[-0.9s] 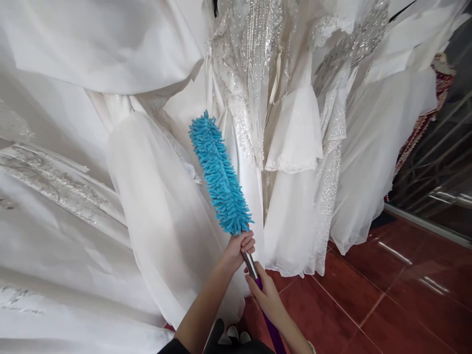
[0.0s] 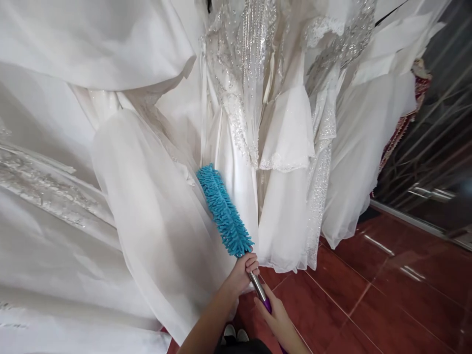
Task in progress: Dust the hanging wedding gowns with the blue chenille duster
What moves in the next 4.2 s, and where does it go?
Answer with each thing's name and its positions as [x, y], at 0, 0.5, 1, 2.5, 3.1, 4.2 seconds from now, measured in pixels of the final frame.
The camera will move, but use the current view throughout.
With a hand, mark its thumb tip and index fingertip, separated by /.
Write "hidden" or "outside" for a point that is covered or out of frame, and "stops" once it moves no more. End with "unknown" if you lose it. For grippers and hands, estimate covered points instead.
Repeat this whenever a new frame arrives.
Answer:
blue chenille duster with purple handle: [231, 226] [236, 160] [241, 165] [248, 151] [235, 193] [271, 154]
left hand: [257, 254]/[249, 256] [267, 203]/[263, 202] [272, 188]/[269, 187] [288, 173]/[282, 173] [264, 206]/[260, 205] [297, 194]/[290, 203]
right hand: [254, 295]/[253, 294] [260, 241]/[261, 238] [274, 220]/[276, 218] [290, 207]/[292, 203] [279, 233]/[274, 230] [279, 217]/[275, 219]

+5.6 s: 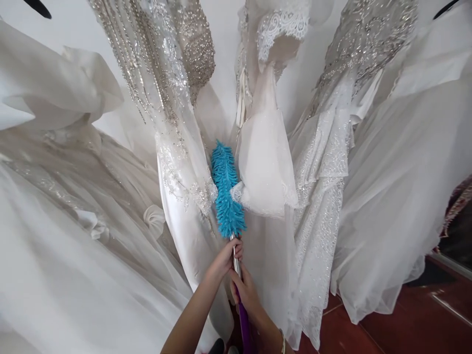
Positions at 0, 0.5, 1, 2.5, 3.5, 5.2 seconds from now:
blue chenille duster with purple handle: [229, 206] [224, 190] [230, 211] [251, 241] [255, 215] [293, 224]
left hand: [244, 242]/[239, 243] [242, 244]/[233, 253] [251, 248]/[248, 246] [285, 284]/[281, 278] [286, 260]/[284, 255] [312, 258]/[309, 258]
right hand: [228, 268]/[228, 263] [225, 273]/[223, 265] [241, 275]/[239, 274] [281, 317]/[277, 311] [278, 291]/[281, 293] [295, 280]/[294, 271]

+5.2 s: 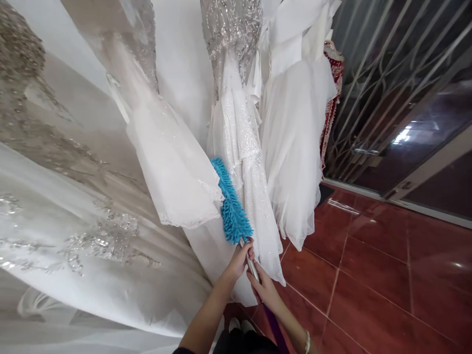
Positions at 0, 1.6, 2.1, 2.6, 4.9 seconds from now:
blue chenille duster with purple handle: [233, 216] [246, 247] [275, 216] [297, 151] [280, 177]
left hand: [254, 243]/[253, 242] [267, 280]/[265, 279] [304, 253]/[296, 260] [321, 178]/[316, 186] [301, 190]/[297, 191]
right hand: [247, 271]/[246, 260] [258, 314]/[256, 299] [289, 277]/[286, 266] [310, 199]/[303, 198] unknown

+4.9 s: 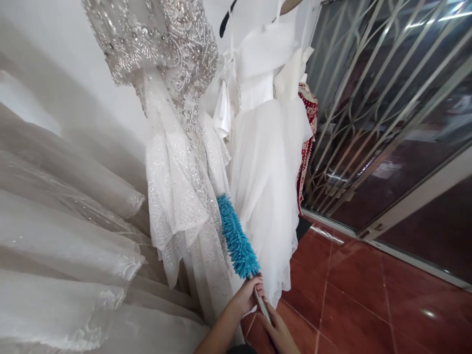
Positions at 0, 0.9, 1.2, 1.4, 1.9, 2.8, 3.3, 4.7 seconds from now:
blue chenille duster with purple handle: [241, 249] [234, 240] [245, 254] [262, 244] [314, 191] [284, 146] [278, 193] [283, 189]
left hand: [265, 280]/[261, 277] [257, 272]/[255, 269] [268, 288]/[264, 285] [290, 277]/[285, 274] [369, 217]/[362, 215] [323, 155]/[316, 156] [311, 191]/[305, 194] [314, 190]/[308, 191]

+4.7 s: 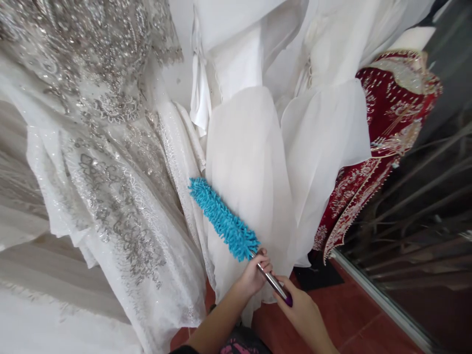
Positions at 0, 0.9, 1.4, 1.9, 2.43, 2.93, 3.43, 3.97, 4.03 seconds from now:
blue chenille duster with purple handle: [233, 230] [244, 185] [230, 221] [219, 225] [282, 167] [294, 178] [299, 203] [307, 165] [301, 161]
left hand: [269, 257]/[266, 251] [291, 227]/[285, 223] [264, 246]/[258, 242] [267, 260]/[262, 261] [308, 237]/[301, 240] [332, 206]/[319, 212] [336, 225]/[325, 226] [354, 194]/[340, 196] [351, 192]/[336, 195]
right hand: [278, 287]/[272, 279] [290, 261]/[289, 250] [273, 276]/[267, 265] [268, 293]/[261, 281] [283, 258]/[275, 245] [326, 232]/[304, 225] [334, 247]/[317, 244] [338, 223]/[322, 219] [335, 222]/[321, 219]

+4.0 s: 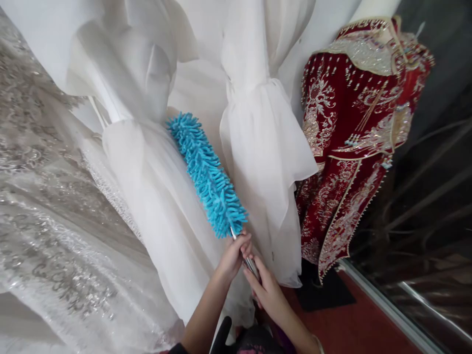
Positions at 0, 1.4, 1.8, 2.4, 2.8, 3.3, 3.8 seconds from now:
blue chenille duster with purple handle: [217, 193] [214, 199] [235, 228] [241, 211] [252, 168] [252, 216] [242, 189]
left hand: [255, 236]/[248, 236] [248, 243]/[242, 242] [262, 264]/[259, 261] [275, 247]/[270, 246] [289, 211]/[284, 207] [280, 246]/[275, 242] [284, 228]/[278, 225]
right hand: [247, 269]/[244, 260] [242, 273]/[240, 264] [259, 293]/[257, 281] [273, 267]/[271, 264] [282, 240]/[285, 235] [277, 271]/[276, 266] [282, 260]/[281, 252]

